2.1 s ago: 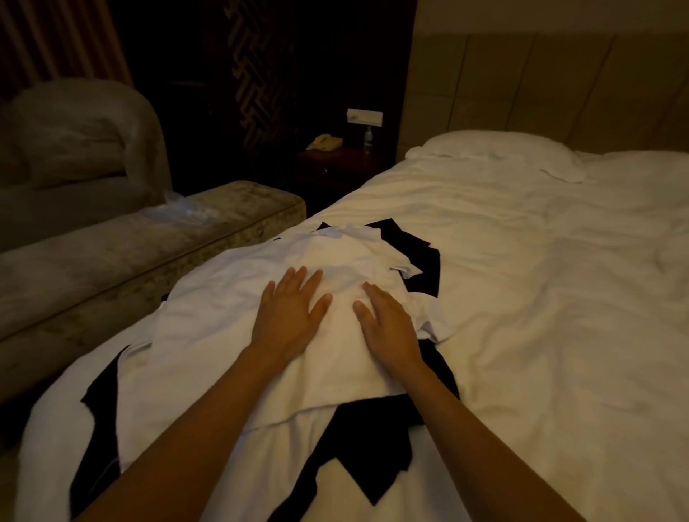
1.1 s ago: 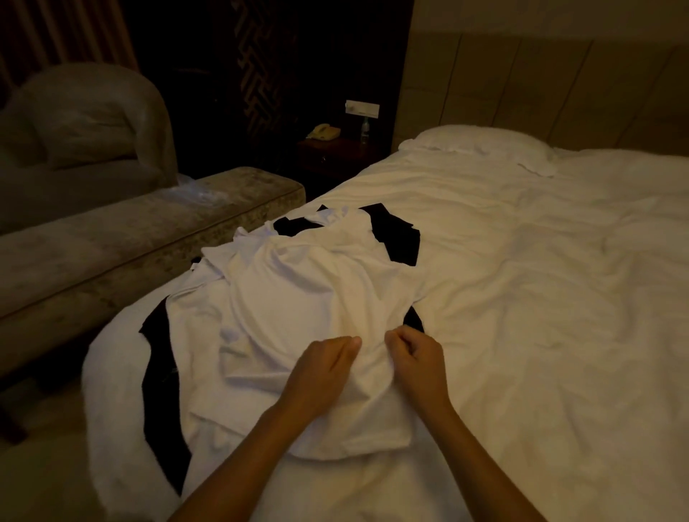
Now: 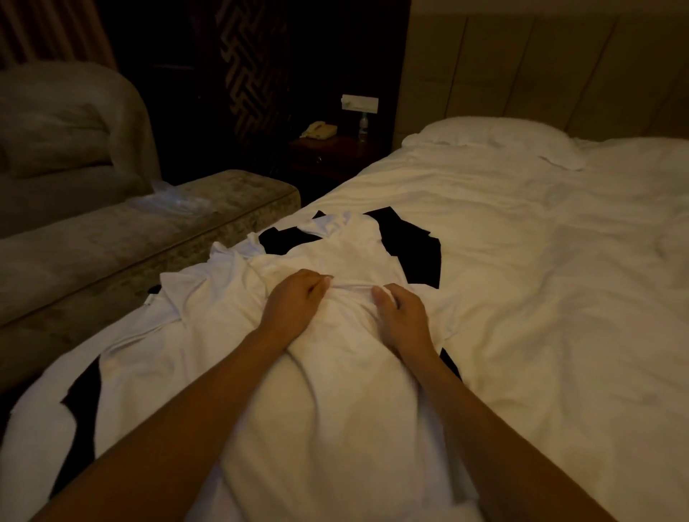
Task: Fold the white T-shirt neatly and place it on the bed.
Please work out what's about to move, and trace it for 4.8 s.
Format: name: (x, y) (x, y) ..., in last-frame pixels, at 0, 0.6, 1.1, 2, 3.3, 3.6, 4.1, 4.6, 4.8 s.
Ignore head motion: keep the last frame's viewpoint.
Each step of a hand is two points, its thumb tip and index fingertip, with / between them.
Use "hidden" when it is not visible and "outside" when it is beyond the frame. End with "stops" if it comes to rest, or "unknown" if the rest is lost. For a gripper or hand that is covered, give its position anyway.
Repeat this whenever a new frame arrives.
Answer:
white T-shirt with cactus lettering: (334, 393) outside hidden hidden hidden hidden hidden hidden hidden
left hand: (326, 279)/(329, 279) (553, 222)/(518, 281) unknown
right hand: (374, 287)/(376, 305) (684, 223)/(642, 252) unknown

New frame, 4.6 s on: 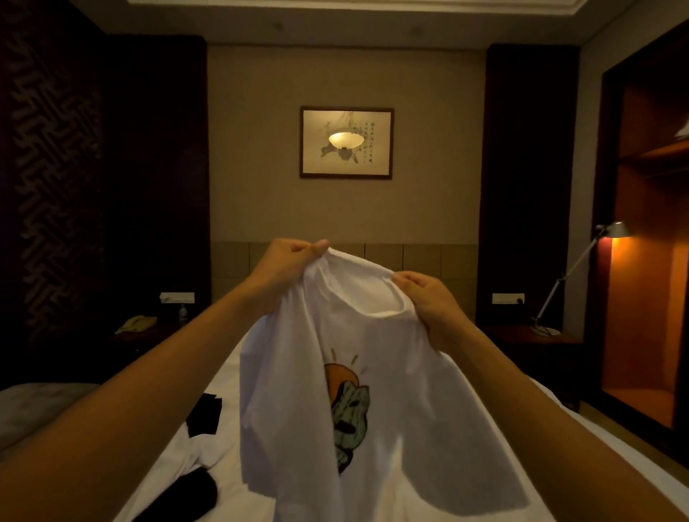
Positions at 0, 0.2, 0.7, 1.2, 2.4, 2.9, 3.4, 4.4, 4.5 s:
white T-shirt with cactus lettering: (355, 430) (362, 437) (348, 459) (362, 490) outside outside (345, 472) (330, 494) (328, 505)
left hand: (328, 240)/(324, 262) (323, 244)/(316, 267) (319, 285)/(318, 287) (292, 302)/(297, 312) (280, 366)/(268, 384) (276, 333)/(268, 352) (263, 195)/(240, 222) (286, 355)/(273, 365) (288, 376)/(275, 387)
right hand: (389, 276)/(380, 282) (391, 270)/(382, 273) (416, 256)/(413, 269) (392, 305)/(392, 310) (401, 353)/(400, 363) (413, 330)/(420, 345) (469, 204)/(475, 235) (389, 353)/(398, 365) (381, 374)/(391, 385)

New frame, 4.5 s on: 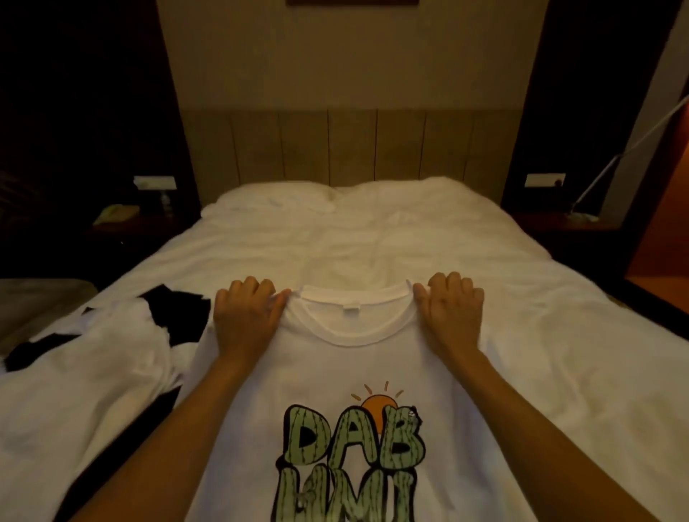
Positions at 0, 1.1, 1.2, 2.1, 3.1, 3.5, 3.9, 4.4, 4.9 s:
white T-shirt with cactus lettering: (350, 463) (342, 442) (343, 441) (341, 488) (339, 508) (340, 504) (341, 512) (344, 506) (344, 506)
left hand: (282, 287)/(264, 302) (301, 323)/(292, 328) (300, 324)/(295, 320) outside/(278, 507) outside outside outside outside (421, 459)/(396, 444)
right hand: (422, 283)/(436, 297) (381, 322)/(391, 329) (382, 323)/(387, 324) outside/(411, 512) outside outside outside outside (490, 448)/(471, 451)

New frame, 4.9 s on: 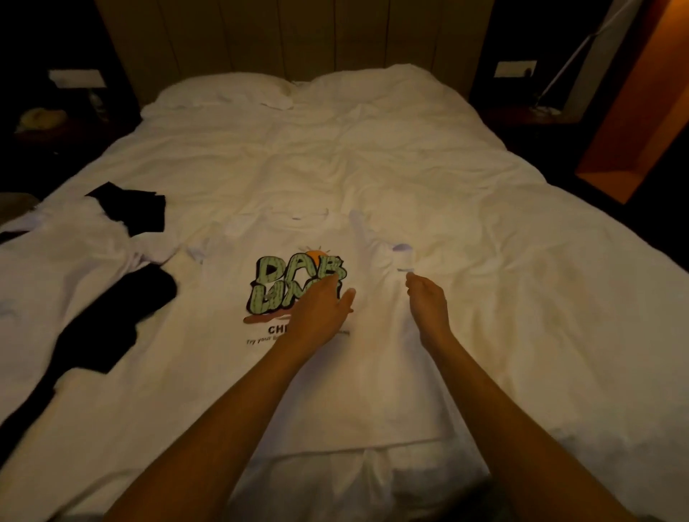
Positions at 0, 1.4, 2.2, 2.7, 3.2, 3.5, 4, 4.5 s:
white T-shirt with cactus lettering: (296, 328) (301, 317) (299, 314) (298, 313) (301, 306) (300, 311) (305, 304) (308, 304)
left hand: (355, 287)/(339, 285) (361, 242)/(353, 234) (372, 227)/(367, 217) (376, 229)/(370, 215) (378, 226)/(371, 212) (380, 232)/(371, 219) (386, 239)/(379, 225) (322, 196)/(351, 207)
right hand: (411, 276)/(397, 282) (405, 221)/(402, 222) (415, 223)/(416, 228) (422, 221)/(423, 230) (435, 212)/(432, 218) (422, 225)/(428, 236) (428, 217)/(427, 218) (350, 202)/(346, 208)

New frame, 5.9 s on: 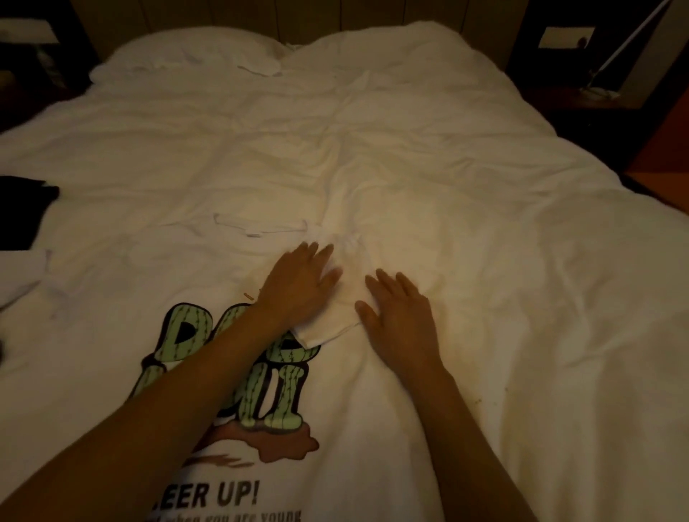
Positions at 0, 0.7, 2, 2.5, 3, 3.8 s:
white T-shirt with cactus lettering: (231, 425) (231, 425) (202, 368) (206, 359) (166, 364) (226, 398)
left hand: (338, 268)/(329, 242) (102, 286)/(100, 255) outside outside outside (51, 300)/(67, 295)
right hand: (360, 297)/(369, 274) (160, 280)/(204, 242) outside outside/(29, 251) outside (160, 213)/(163, 233)

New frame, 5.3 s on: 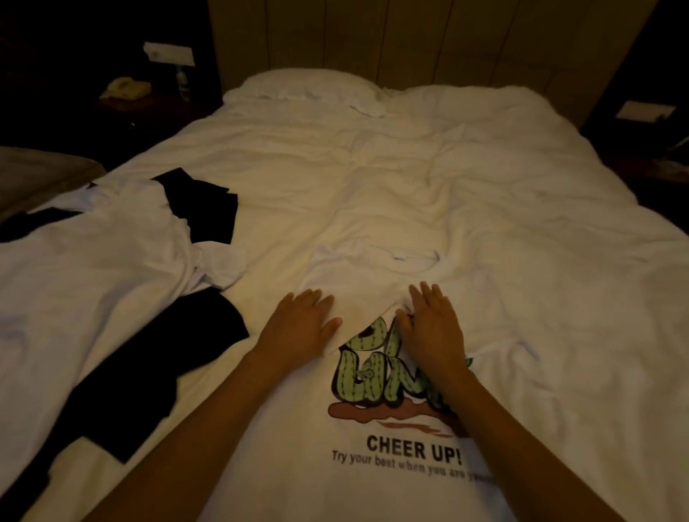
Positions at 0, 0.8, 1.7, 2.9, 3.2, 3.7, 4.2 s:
white T-shirt with cactus lettering: (398, 425) (398, 425) (386, 375) (409, 454) (405, 459) (406, 471) (397, 460)
left hand: (342, 316)/(331, 293) (403, 315)/(386, 289) (362, 236)/(347, 244) (354, 334)/(327, 341) (369, 396)/(355, 374) (342, 364)/(334, 356) (300, 297)/(293, 311)
right hand: (401, 305)/(414, 284) (434, 315)/(433, 309) (436, 256)/(449, 263) (466, 374)/(488, 374) (473, 407)/(467, 396) (494, 387)/(487, 387) (503, 335)/(515, 356)

